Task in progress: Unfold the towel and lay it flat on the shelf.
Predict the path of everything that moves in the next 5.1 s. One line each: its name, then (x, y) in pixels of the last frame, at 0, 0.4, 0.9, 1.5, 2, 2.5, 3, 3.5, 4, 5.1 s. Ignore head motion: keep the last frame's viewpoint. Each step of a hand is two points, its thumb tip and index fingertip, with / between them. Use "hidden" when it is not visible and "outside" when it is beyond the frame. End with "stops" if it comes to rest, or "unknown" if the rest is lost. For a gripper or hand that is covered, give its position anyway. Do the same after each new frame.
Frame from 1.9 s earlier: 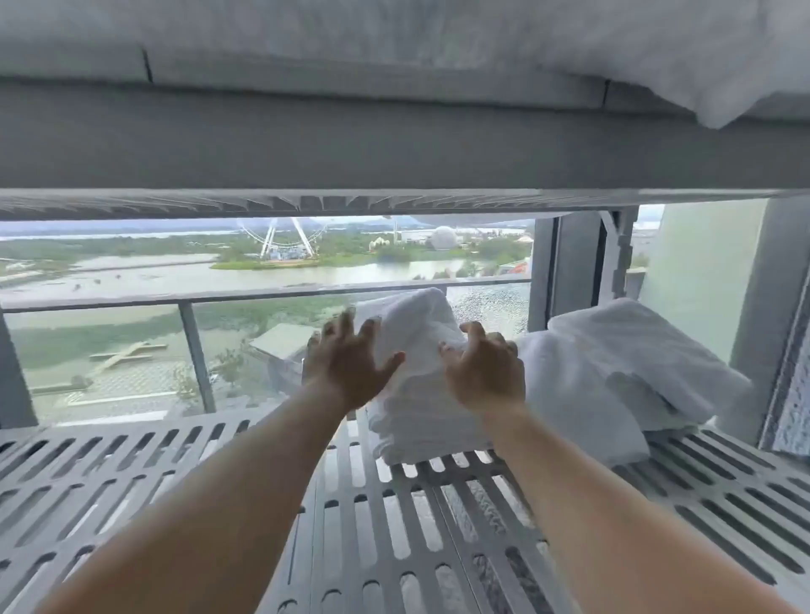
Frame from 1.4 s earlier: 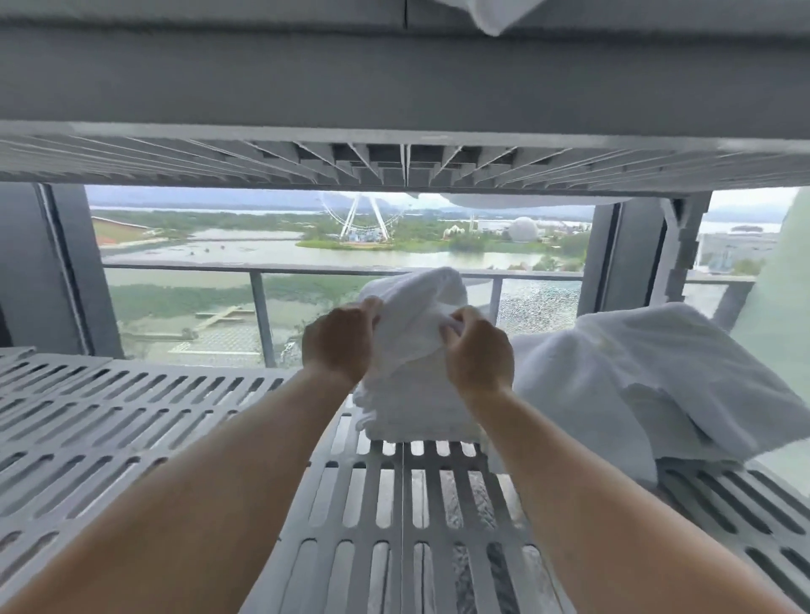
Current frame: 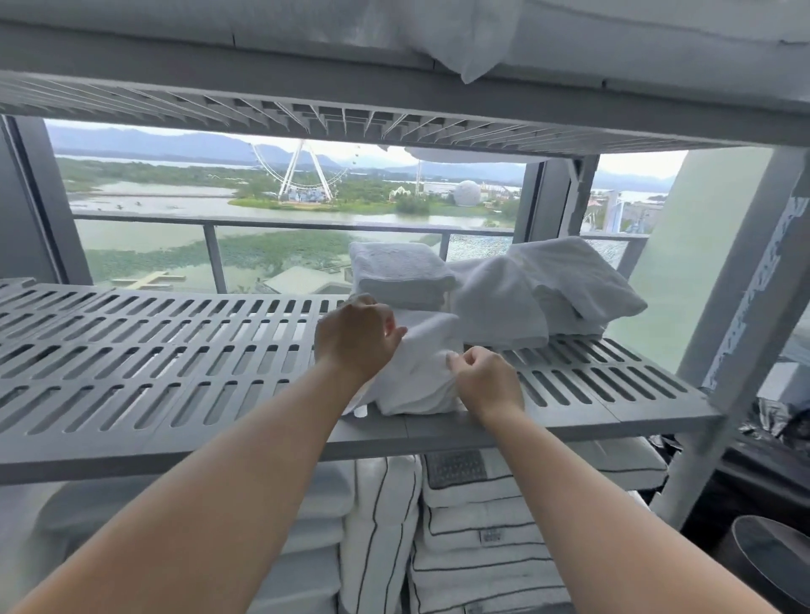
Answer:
white towel: (411, 363) (430, 377) (383, 359) stops
white towel: (496, 301) (496, 301) (496, 301) (497, 301) (514, 315) (529, 357) (533, 361) (544, 408) stops
white towel: (580, 279) (580, 279) (580, 279) (580, 279) (580, 279) (580, 279) (580, 279) (580, 279) (580, 279) (595, 318)
left hand: (405, 323)/(387, 329) (456, 330)/(440, 327) (495, 318)/(485, 291) (464, 295)/(470, 276) (489, 307)/(498, 275) (499, 349)/(524, 318) (539, 354)/(534, 323) (566, 308)/(559, 288) (529, 306)/(530, 296) (596, 339)/(564, 296)
right hand: (454, 351)/(460, 374) (477, 364)/(481, 376) (531, 315)/(536, 292) (530, 301)/(526, 300) (550, 322)/(546, 321) (577, 368)/(577, 381) (585, 351)/(589, 363) (593, 309)/(590, 298) (602, 304)/(590, 286) (639, 361)/(636, 344)

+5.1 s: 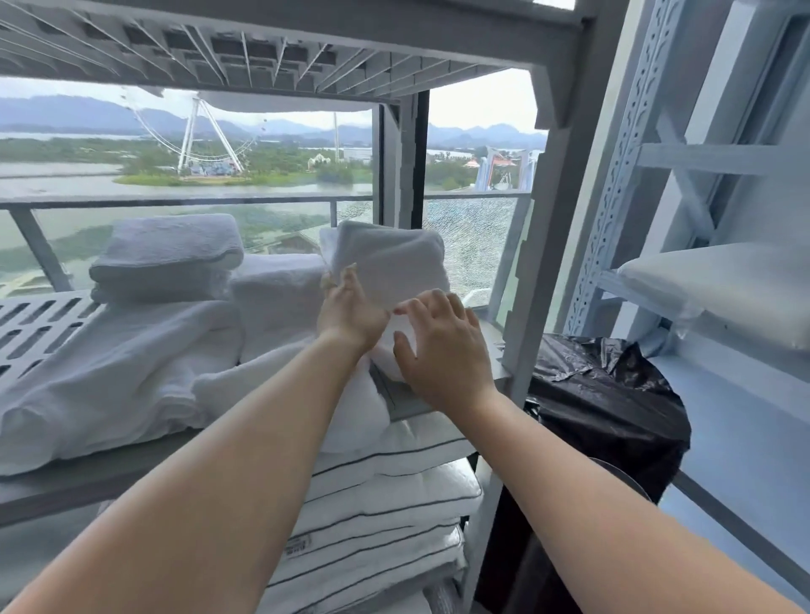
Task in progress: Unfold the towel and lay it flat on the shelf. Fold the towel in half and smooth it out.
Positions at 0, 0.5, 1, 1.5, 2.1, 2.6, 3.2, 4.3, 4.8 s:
white towel: (114, 373) (114, 373) (114, 373) (114, 373) (114, 373) (114, 373) (87, 372) outside outside
white towel: (395, 285) (396, 314) (389, 336) (395, 352) (412, 316) stops
left hand: (383, 310)/(350, 264) (368, 312)/(360, 281) (368, 332)/(357, 291) (394, 345)/(386, 312) (263, 343)/(238, 342) (107, 410)/(66, 388) (9, 334)/(6, 340) outside outside
right hand: (399, 334)/(404, 314) (416, 327)/(419, 314) (422, 325)/(419, 289) (424, 332)/(427, 319) (290, 350)/(291, 328) (158, 364)/(146, 320) (94, 338)/(126, 339) outside outside

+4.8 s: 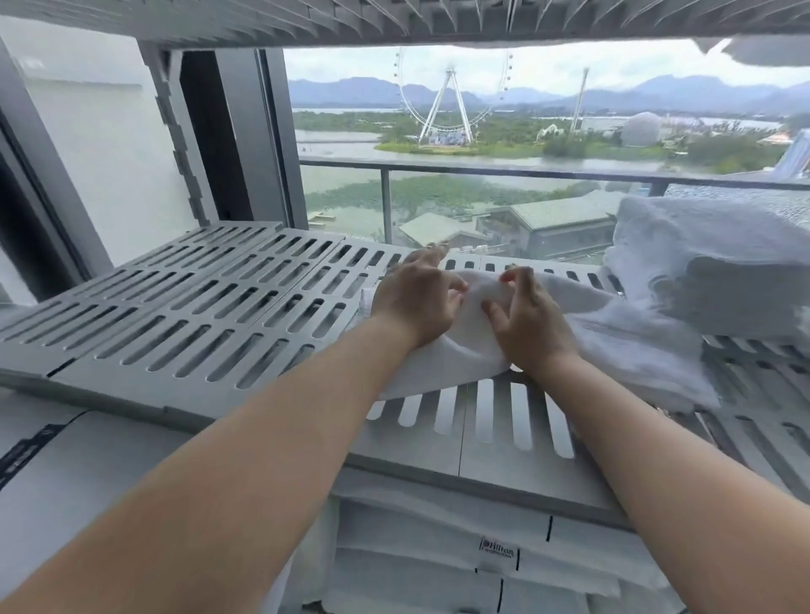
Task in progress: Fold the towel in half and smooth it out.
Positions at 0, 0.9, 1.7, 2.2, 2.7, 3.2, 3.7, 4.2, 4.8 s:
white towel: (478, 335) (451, 308) (440, 320) (451, 324) (438, 324) (441, 319) (442, 315) (437, 354) (442, 339)
left hand: (456, 293)/(463, 284) (358, 280)/(379, 289) (397, 324)/(404, 284) (369, 329)/(406, 306) (365, 319)/(366, 328) (396, 349)/(380, 315) (395, 307)/(397, 298) (398, 311)/(363, 306) (380, 293)/(378, 278)
right hand: (487, 301)/(505, 281) (477, 325)/(492, 327) (499, 336)/(500, 320) (497, 337)/(510, 326) (475, 363)/(502, 350) (483, 351)/(506, 353) (489, 337)/(510, 337) (479, 320)/(528, 336) (522, 285)/(517, 274)

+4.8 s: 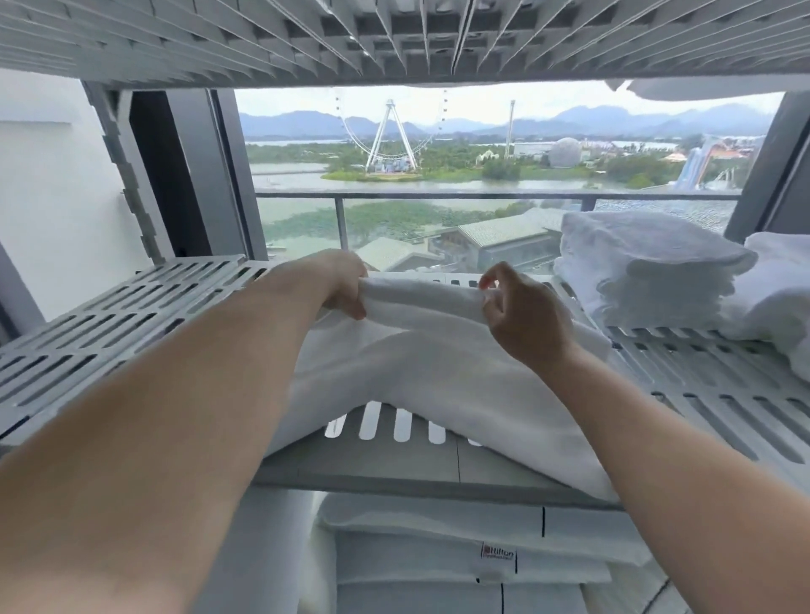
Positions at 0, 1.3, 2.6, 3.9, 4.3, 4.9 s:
white towel: (424, 354) (442, 361) (437, 352) (437, 349) (423, 344) (379, 344)
left hand: (359, 316)/(356, 301) (383, 295)/(403, 297) (373, 274)/(375, 279) (376, 263)/(373, 271) (385, 276)/(364, 278) (309, 282)/(311, 279)
right hand: (492, 297)/(487, 287) (509, 305)/(497, 295) (521, 286)/(519, 286) (519, 279)/(522, 277) (468, 272)/(469, 275) (344, 273)/(330, 270)

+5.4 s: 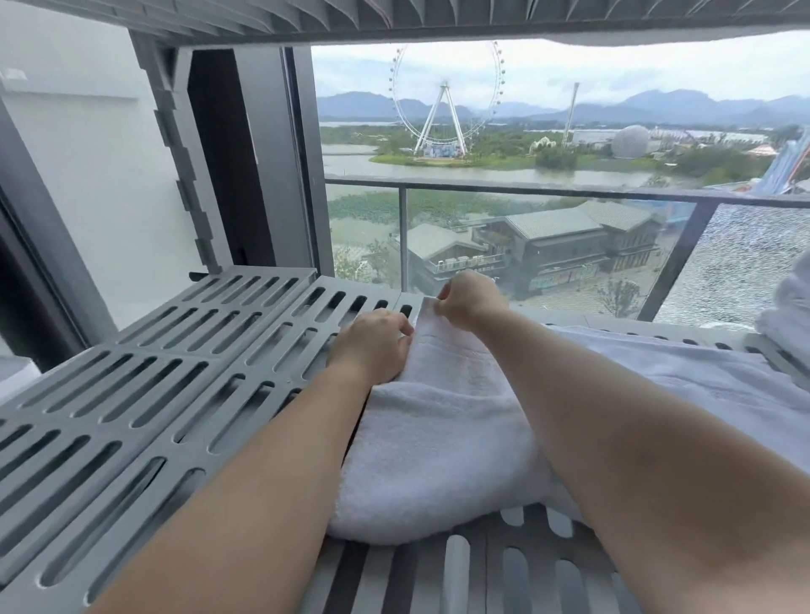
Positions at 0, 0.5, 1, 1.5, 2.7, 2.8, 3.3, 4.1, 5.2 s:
white towel: (487, 418) (478, 412) (473, 414) (524, 416) (596, 447) (599, 446) (596, 442) (580, 428) (613, 438)
left hand: (405, 335)/(408, 331) (404, 338)/(410, 332) (404, 340)/(423, 333) (409, 322)/(410, 329) (640, 341)/(636, 332) (633, 339)/(635, 333) (637, 328)/(634, 332) (629, 347)/(643, 356) (639, 386)/(613, 376)
right hand: (447, 302)/(446, 311) (445, 302)/(438, 305) (434, 301)/(441, 294) (495, 331)/(461, 331) (768, 362)/(745, 343) (772, 363)/(747, 346) (772, 313)/(757, 320) (667, 350)/(669, 341) (728, 430)/(758, 404)

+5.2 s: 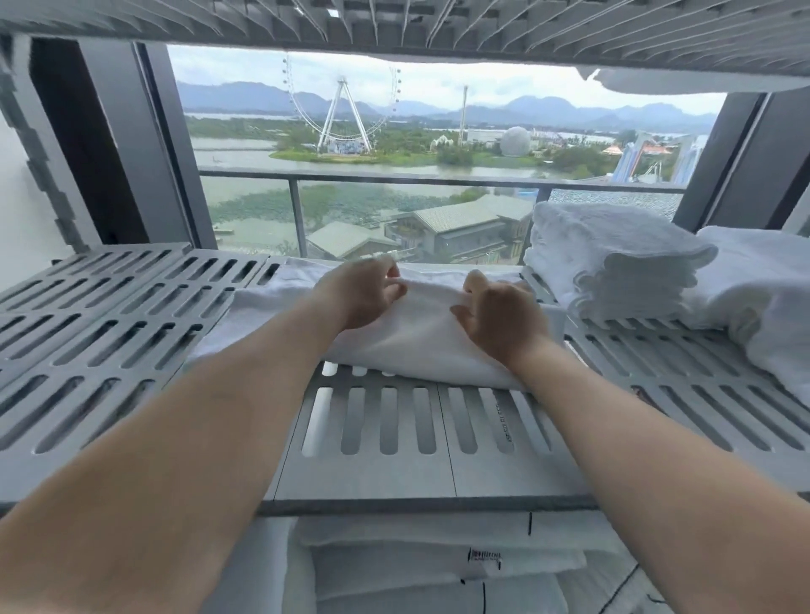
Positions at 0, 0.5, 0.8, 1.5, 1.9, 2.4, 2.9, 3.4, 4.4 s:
white towel: (405, 327) (409, 340) (411, 361) (396, 384) (396, 384) (396, 384) (396, 384) (396, 384) (341, 442)
left hand: (402, 283)/(393, 281) (382, 347)/(354, 384) (383, 388)/(355, 405) (355, 429)/(402, 431) (373, 358)/(396, 343) (394, 327)/(359, 307) (358, 312)/(342, 314) (323, 366)/(283, 337) (80, 451)/(132, 392)
right hand: (456, 304)/(473, 288) (445, 384)/(484, 366) (472, 434)/(502, 411) (571, 520)/(550, 515) (476, 363)/(468, 365) (414, 329)/(429, 306) (426, 325)/(439, 305) (358, 387)/(361, 369) (268, 479)/(271, 460)

